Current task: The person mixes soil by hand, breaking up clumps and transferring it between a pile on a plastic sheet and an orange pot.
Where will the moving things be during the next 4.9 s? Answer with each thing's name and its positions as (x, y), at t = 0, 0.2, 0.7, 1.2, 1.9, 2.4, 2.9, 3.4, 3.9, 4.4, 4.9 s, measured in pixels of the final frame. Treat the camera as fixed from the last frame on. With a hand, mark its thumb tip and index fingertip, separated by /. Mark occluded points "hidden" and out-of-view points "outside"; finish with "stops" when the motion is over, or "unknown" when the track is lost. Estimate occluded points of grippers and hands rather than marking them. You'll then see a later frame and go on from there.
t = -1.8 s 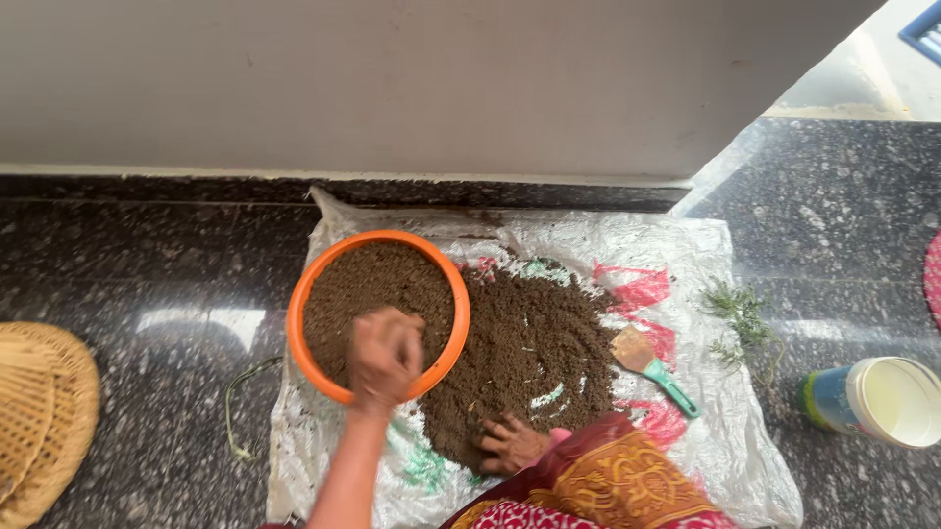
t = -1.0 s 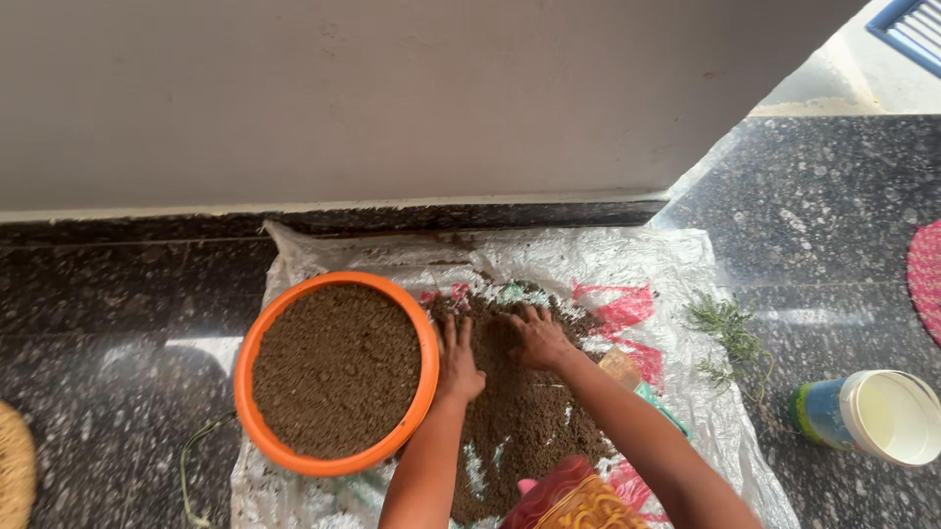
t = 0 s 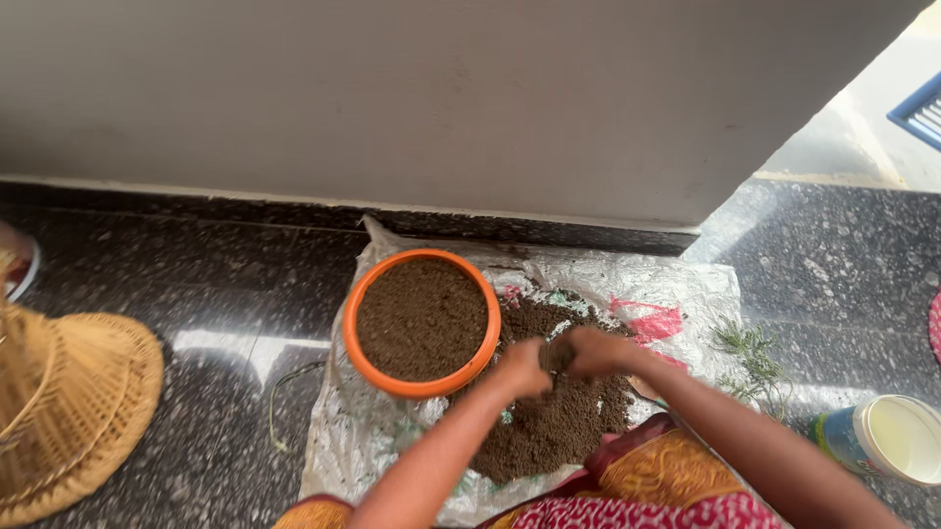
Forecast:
dark brown soil: (556, 356) (537, 306) (398, 236) (366, 236) (364, 242) (351, 256) (359, 254) (390, 260) (395, 256) (405, 269) (520, 441)
left hand: (546, 381)/(546, 357) (518, 342)/(519, 313) (385, 267)/(383, 239) (346, 255)/(337, 231) (330, 256)/(325, 248) (322, 262)/(316, 262) (312, 280)/(306, 258) (345, 255)/(347, 235) (370, 253)/(368, 248) (374, 271)/(387, 258) (437, 331)/(427, 287)
right hand: (578, 373)/(559, 362) (556, 336)/(533, 321) (414, 257)/(405, 232) (382, 245)/(378, 223) (361, 255)/(357, 241) (345, 258)/(338, 249) (356, 251)/(338, 244) (408, 261)/(382, 238) (424, 252)/(395, 246) (427, 267)/(400, 271) (503, 333)/(501, 305)

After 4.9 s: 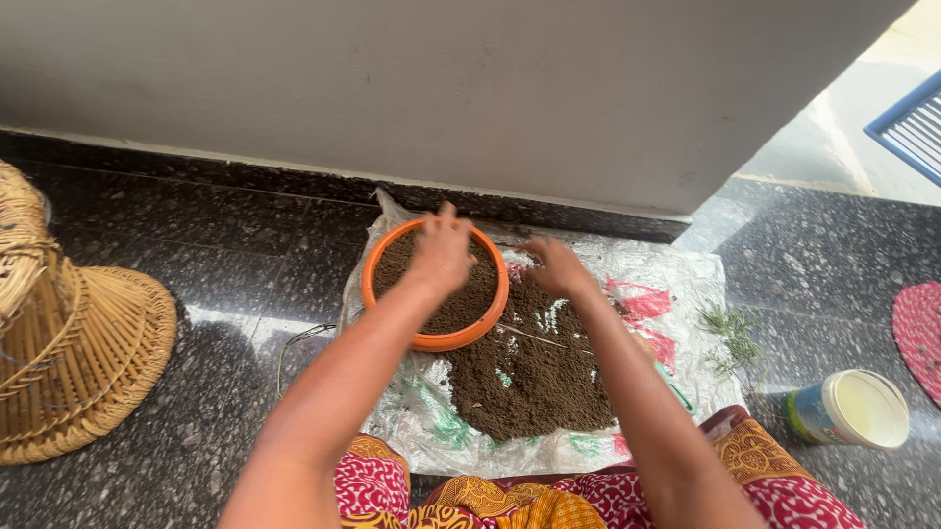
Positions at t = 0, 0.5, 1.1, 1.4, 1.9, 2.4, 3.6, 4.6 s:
dark brown soil: (532, 367) (543, 349) (531, 375) (546, 350) (559, 268) (470, 236) (417, 212) (413, 210)
left hand: (470, 261)/(463, 224) (533, 427)/(515, 371) (541, 408)/(521, 359) (551, 377)/(534, 351) (556, 296)/(548, 272) (452, 265)/(454, 242) (389, 238)/(398, 225) (385, 246)/(385, 214)
right hand: (522, 274)/(521, 252) (573, 364)/(590, 354) (514, 371)/(536, 357) (534, 347)/(541, 355) (557, 279)/(559, 278) (470, 243)/(471, 239) (436, 204)/(429, 195) (422, 207)/(409, 196)

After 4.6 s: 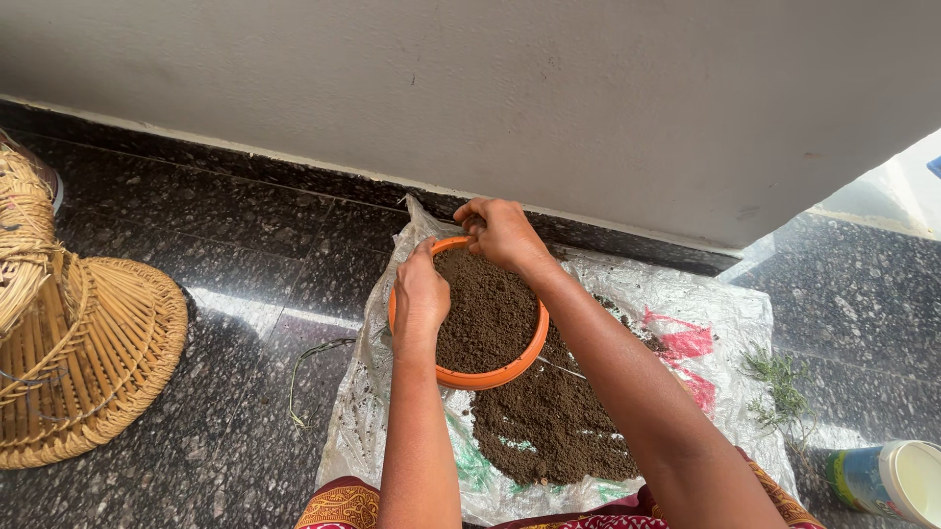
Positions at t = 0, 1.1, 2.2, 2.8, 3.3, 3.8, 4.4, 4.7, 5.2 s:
dark brown soil: (468, 242) (464, 301) (461, 303) (478, 306) (468, 316) (472, 297) (471, 309) (476, 309) (573, 384)
left hand: (427, 276)/(428, 237) (428, 308)/(437, 294) (435, 307)/(443, 291) (482, 335)/(479, 314) (457, 324)/(454, 316) (481, 336)/(484, 327) (451, 321)/(453, 292) (479, 327)/(479, 309) (531, 316)/(531, 312)
right hand: (473, 234)/(458, 219) (475, 289)/(472, 260) (480, 286)/(454, 260) (508, 303)/(493, 298) (487, 356)/(476, 347) (500, 285)/(486, 262) (496, 315)/(476, 288) (506, 357)/(480, 356) (618, 380)/(608, 377)

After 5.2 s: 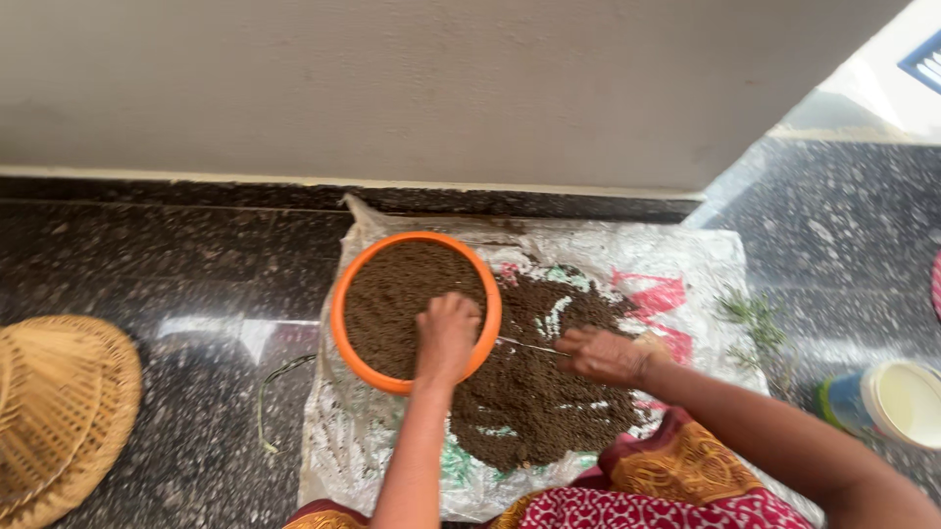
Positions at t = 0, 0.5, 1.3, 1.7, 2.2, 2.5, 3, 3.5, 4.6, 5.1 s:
dark brown soil: (537, 375) (541, 357) (543, 354) (548, 345) (549, 371) (560, 385) (554, 380) (604, 378) (505, 254) (417, 252)
left hand: (476, 318)/(476, 313) (534, 386)/(542, 365) (522, 342)/(493, 319) (515, 307)/(496, 276) (541, 417)/(533, 363) (534, 423)/(522, 357) (557, 408)/(543, 375) (591, 354)/(580, 359) (485, 233)/(483, 241) (395, 232)/(403, 237)
right hand: (581, 364)/(572, 362) (550, 415)/(532, 397) (572, 328)/(584, 304) (581, 308)/(589, 285) (557, 402)/(559, 364) (584, 433)/(603, 388) (568, 384)/(556, 363) (609, 348)/(593, 353) (524, 218)/(511, 222) (410, 237)/(411, 235)

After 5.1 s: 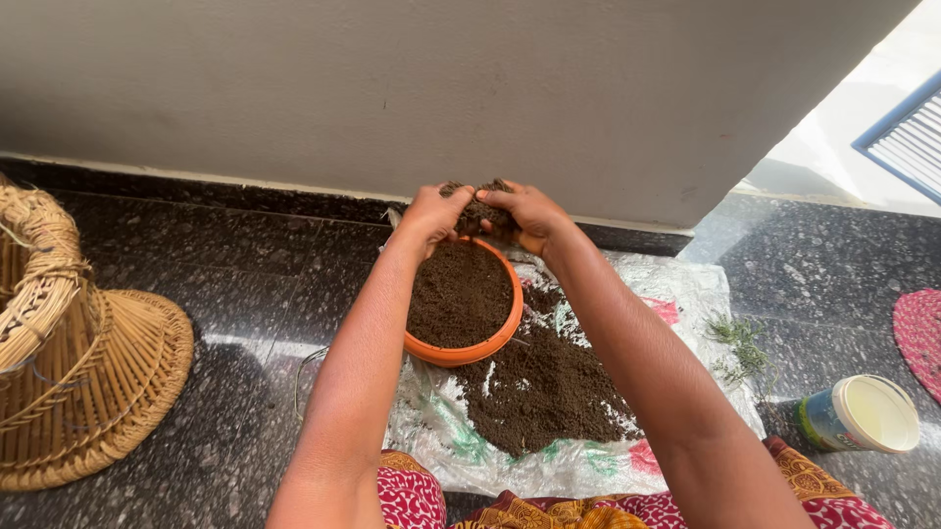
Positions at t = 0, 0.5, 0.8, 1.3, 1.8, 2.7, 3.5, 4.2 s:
dark brown soil: (479, 212) (454, 190) (448, 187) (451, 212) (453, 224) (457, 241) (455, 290) (444, 295)
left hand: (469, 190)/(470, 199) (419, 196)/(403, 190) (421, 205)/(407, 207) (414, 244)/(406, 233) (413, 254)/(408, 241) (433, 250)/(433, 245) (449, 228)/(437, 233) (422, 236)/(411, 239)
right hand: (481, 192)/(478, 196) (446, 191)/(447, 196) (440, 185)/(449, 195) (447, 209)/(442, 208) (453, 214)/(445, 210) (476, 242)/(459, 237) (477, 300)/(462, 292) (425, 289)/(421, 261)

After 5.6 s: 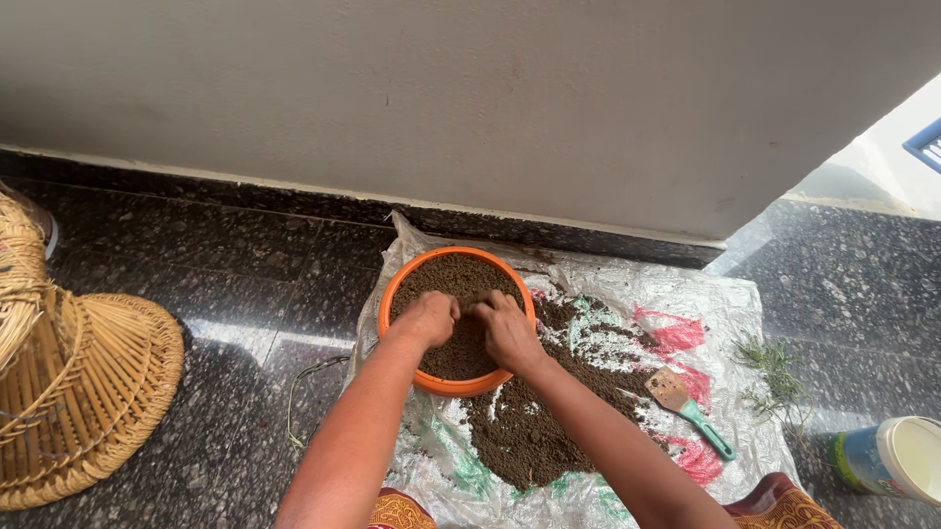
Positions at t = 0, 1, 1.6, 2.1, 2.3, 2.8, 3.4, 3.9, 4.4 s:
dark brown soil: (460, 316) (462, 320) (457, 318) (464, 312) (553, 408) (553, 408) (553, 404) (563, 428) (601, 378)
left hand: (441, 332)/(453, 326) (415, 344)/(412, 330) (409, 344)/(406, 329) (393, 318)/(392, 304) (407, 329)/(408, 318) (549, 373)/(552, 368) (532, 476)/(511, 404) (572, 434)/(564, 403) (613, 403)/(598, 378)
right hand: (488, 322)/(472, 312) (443, 401)/(451, 347) (464, 323)/(481, 279) (425, 372)/(414, 335) (495, 376)/(485, 349) (639, 422)/(660, 414) (592, 424)/(617, 408) (565, 426)/(568, 415) (615, 364)/(600, 379)

